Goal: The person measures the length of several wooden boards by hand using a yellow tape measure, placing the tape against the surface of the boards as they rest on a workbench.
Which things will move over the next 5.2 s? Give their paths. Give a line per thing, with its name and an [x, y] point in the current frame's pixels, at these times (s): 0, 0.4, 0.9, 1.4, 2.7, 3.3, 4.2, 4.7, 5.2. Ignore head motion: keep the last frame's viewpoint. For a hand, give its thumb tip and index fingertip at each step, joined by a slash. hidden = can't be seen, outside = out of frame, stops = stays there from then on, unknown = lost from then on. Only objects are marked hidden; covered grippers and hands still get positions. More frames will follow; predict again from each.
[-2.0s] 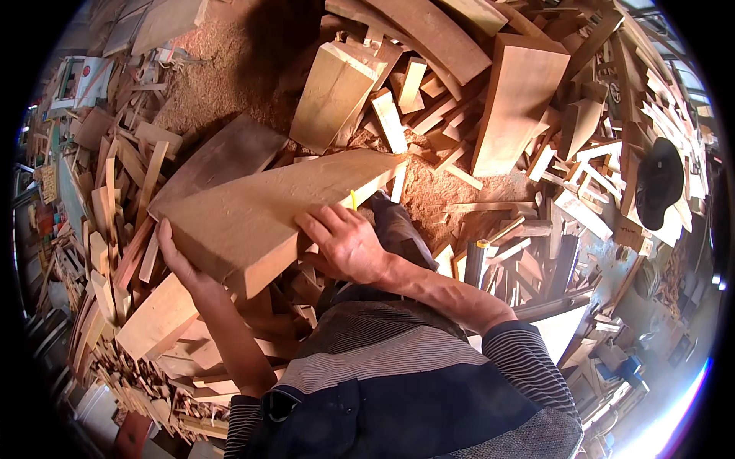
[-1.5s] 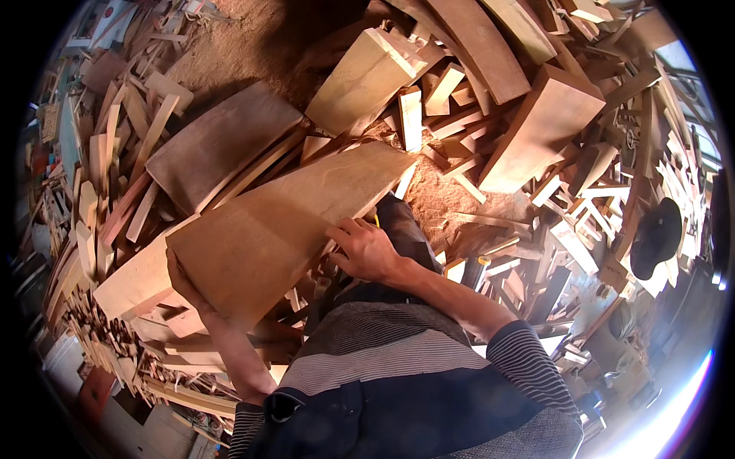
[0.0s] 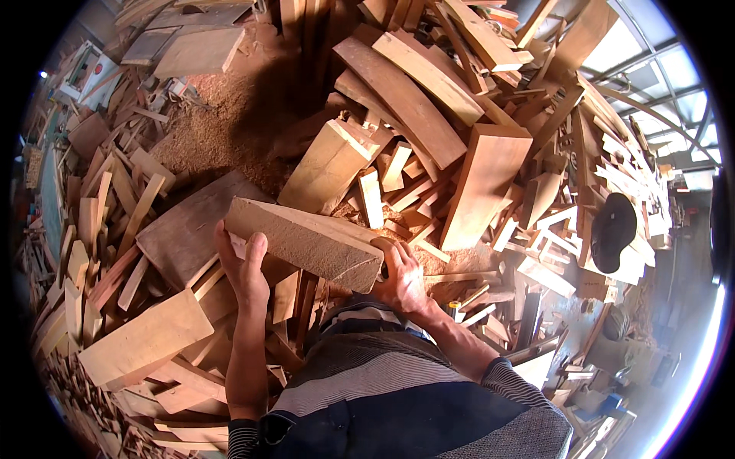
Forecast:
long thick wooden board: [310, 239] [292, 243] [270, 271] [268, 285] [308, 374] [333, 375] [312, 334] [302, 344] [368, 356]
yellow tape measure: hidden hidden [383, 296] [355, 274] [348, 284] [291, 277] [324, 242] [316, 247] [335, 264]
left hand: [254, 234]/[226, 218] [225, 245]/[209, 230] [223, 279]/[202, 268] [197, 280]/[191, 273] outside outside [360, 453]/outside [356, 450]/[360, 458] outside
right hand: [366, 277]/[376, 240] [339, 283]/[343, 245] [368, 277]/[365, 283] [348, 249]/[339, 264] [311, 277]/[315, 297] [274, 302]/[294, 304] [296, 251]/[306, 263] [292, 245]/[304, 255] [309, 286]/[324, 290]

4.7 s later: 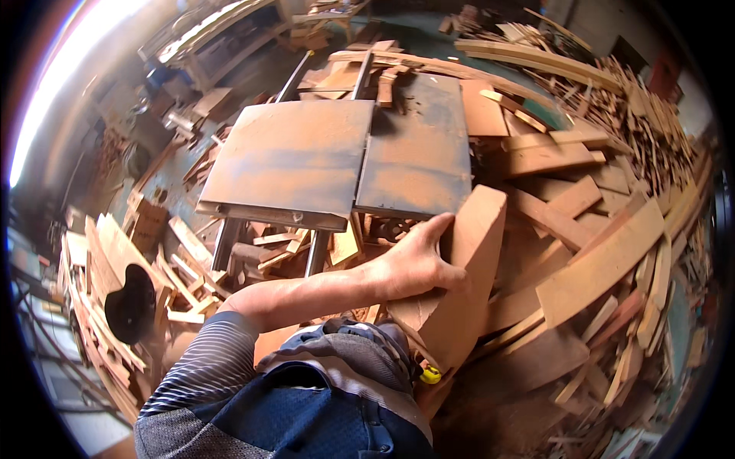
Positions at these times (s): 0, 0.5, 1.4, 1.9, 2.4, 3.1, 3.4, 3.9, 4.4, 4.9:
long thick wooden board: [459, 287] [412, 286] [346, 240] [370, 243] [360, 216] stops
yellow tape measure: [430, 373] [418, 370] [337, 256] [331, 252] [318, 284] [377, 270] [367, 284] [392, 269] [380, 231] [507, 275]
left hand: [464, 284]/[449, 218] [324, 204]/[341, 175] [194, 159]/[209, 156] [227, 184]/[226, 174] [324, 256]/[328, 251] [374, 270]/[381, 267] [353, 262]/[362, 259] [210, 185]/[214, 189] [308, 226]/[297, 207] [325, 228]/[321, 202]
right hand: [451, 377]/[442, 367] [445, 353]/[431, 345] [356, 223]/[358, 230] [339, 230]/[335, 235] [317, 271]/[326, 258] [357, 286]/[376, 243] [346, 271]/[353, 247] [411, 267]/[414, 276] [365, 213]/[371, 220] [503, 254]/[504, 260]

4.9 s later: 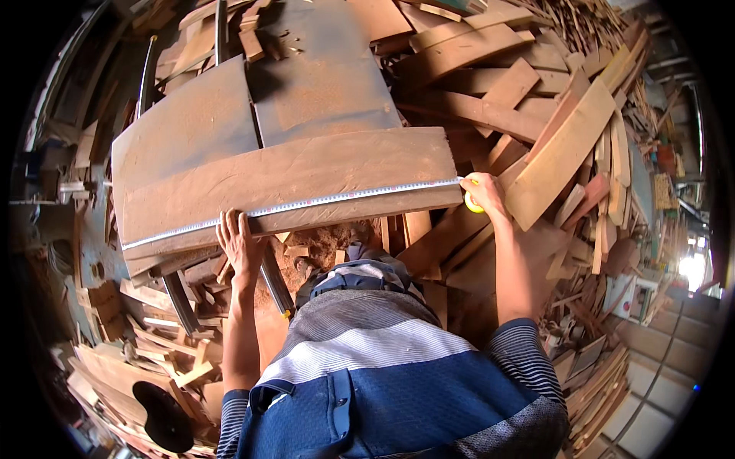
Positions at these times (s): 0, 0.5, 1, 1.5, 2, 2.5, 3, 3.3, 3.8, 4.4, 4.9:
long thick wooden board: [293, 186] [293, 186] [293, 186] [293, 186] [293, 186] [293, 186] [284, 182] [281, 186] [278, 197] [285, 219] [273, 199]
yellow tape measure: [473, 201] [468, 199] [467, 205] [334, 271] [368, 292] [450, 300] [469, 232] [464, 217] [469, 219] [510, 221] [500, 163]
sliding metal saw tabletop: [189, 138] [189, 138] [189, 138] [189, 138] [189, 138] [189, 138] [189, 138] [189, 138] [189, 138] [196, 213] [208, 245]
left hand: [262, 235]/[242, 213] [257, 235]/[238, 213] [258, 234]/[241, 211] [241, 256]/[234, 245] [264, 294]/[258, 286] [250, 259]/[242, 248] [236, 232]/[238, 210] [242, 231]/[240, 213] [248, 237]/[246, 223] [243, 254]/[244, 235] [255, 213]/[233, 185]
right hand: [463, 180]/[465, 184] [458, 180]/[459, 181] [454, 188]/[455, 188] [313, 257]/[314, 255] [345, 283]/[351, 283] [451, 275]/[442, 273] [474, 204]/[467, 210] [467, 187]/[460, 193] [469, 191]/[467, 201] [507, 180]/[503, 186] [488, 130]/[490, 137]

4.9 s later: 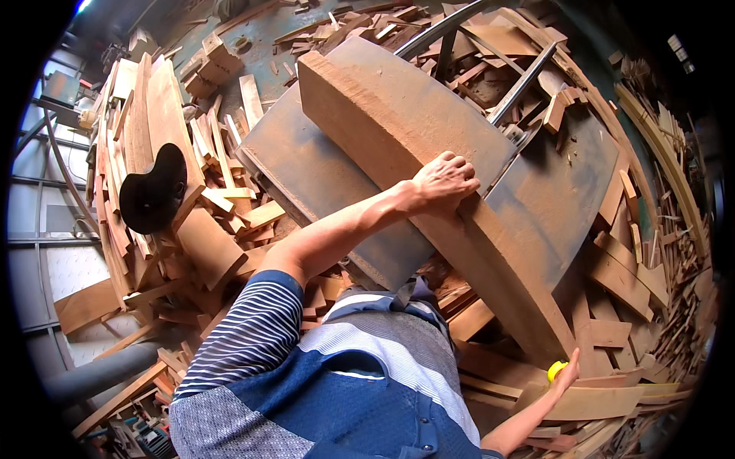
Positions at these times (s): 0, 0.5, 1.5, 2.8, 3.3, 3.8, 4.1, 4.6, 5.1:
long thick wooden board: [442, 207] [448, 196] [426, 221] [397, 205] [412, 221] stops
yellow tape measure: [557, 372] [567, 355] [544, 345] [505, 375] [469, 388] [430, 382] [431, 375] [446, 373] [454, 368]
sliding metal saw tabletop: [373, 166] [386, 156] stops
left hand: [459, 222]/[472, 188] [474, 206]/[473, 171] [456, 203]/[449, 183] [360, 245]/[358, 229] [223, 396]/[210, 404] outside outside [254, 425]/[248, 440] [222, 405]/[229, 417]
right hand: [579, 350]/[571, 352] [587, 327]/[575, 342] [557, 319]/[548, 337] [517, 357]/[511, 365] [488, 375]/[483, 377] [442, 373]/[433, 377] [446, 364]/[439, 368] [461, 360]/[454, 364] [469, 352]/[463, 358]

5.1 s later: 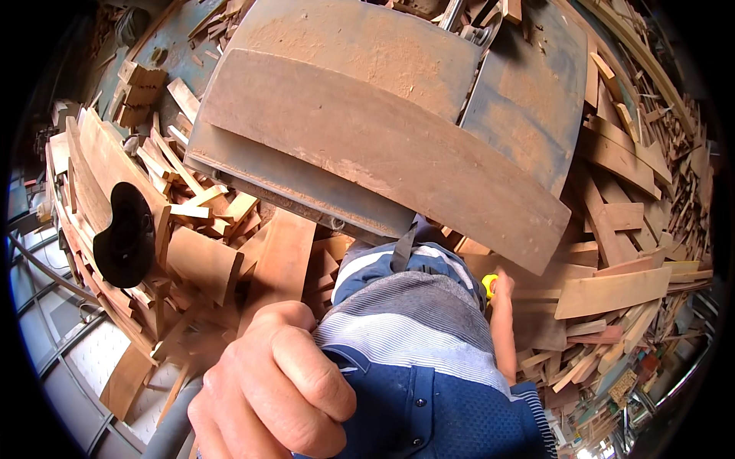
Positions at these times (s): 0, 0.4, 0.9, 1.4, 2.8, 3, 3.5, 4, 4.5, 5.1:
yellow tape measure: [489, 286] [489, 288] [517, 290] [483, 274] [465, 235] [463, 236] [463, 237] [465, 236] [465, 236] [490, 263]
left hand: outside [375, 224]/[372, 176] [383, 199]/[386, 185] [408, 216]/[412, 199] [315, 156]/[308, 112] [316, 156]/[308, 114] [316, 157]/[309, 116] [316, 155]/[308, 117] [316, 154]/[307, 116] [319, 157]/[295, 152]
right hand: [499, 265]/[495, 273] [501, 270]/[496, 276] [532, 274]/[523, 274] [493, 251]/[486, 252] [448, 221]/[479, 174] [449, 221]/[479, 174] [449, 221]/[479, 174] [448, 220]/[480, 174] [450, 217]/[480, 175] [510, 244]/[494, 252]

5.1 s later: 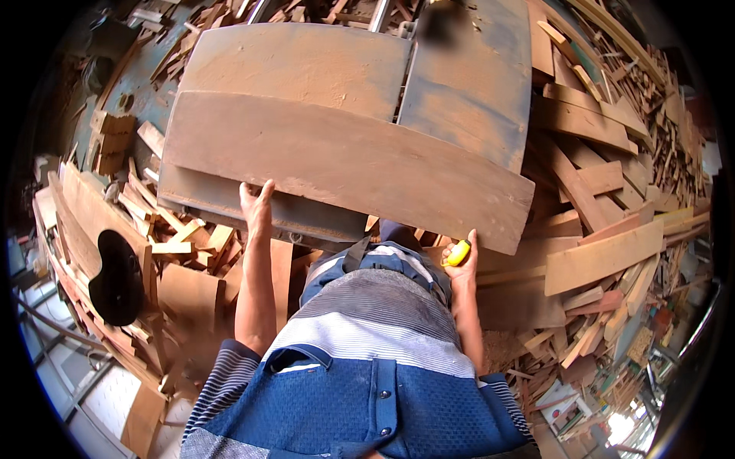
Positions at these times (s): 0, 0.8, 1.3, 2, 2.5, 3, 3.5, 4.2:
long thick wooden board: [350, 161] [363, 118] [385, 115] [365, 109] [389, 120] [391, 119] [385, 118] [335, 105]
yellow tape measure: [458, 252] [511, 243] [423, 271] [547, 187] [505, 254] [509, 251] [508, 245] [540, 253]
left hand: [271, 180]/[252, 178] [268, 76]/[243, 94] [274, 63]/[250, 82] [271, 65]/[251, 84] [266, 65]/[256, 77] [266, 64]/[257, 76] [266, 66]/[254, 79] [281, 76]/[253, 96]
right hand: [476, 230]/[461, 242] [523, 211]/[506, 206] [409, 276]/[418, 257] [558, 171]/[553, 169] [493, 254]/[516, 242] [497, 248]/[517, 242] [495, 244]/[516, 235] [549, 247]/[556, 237]

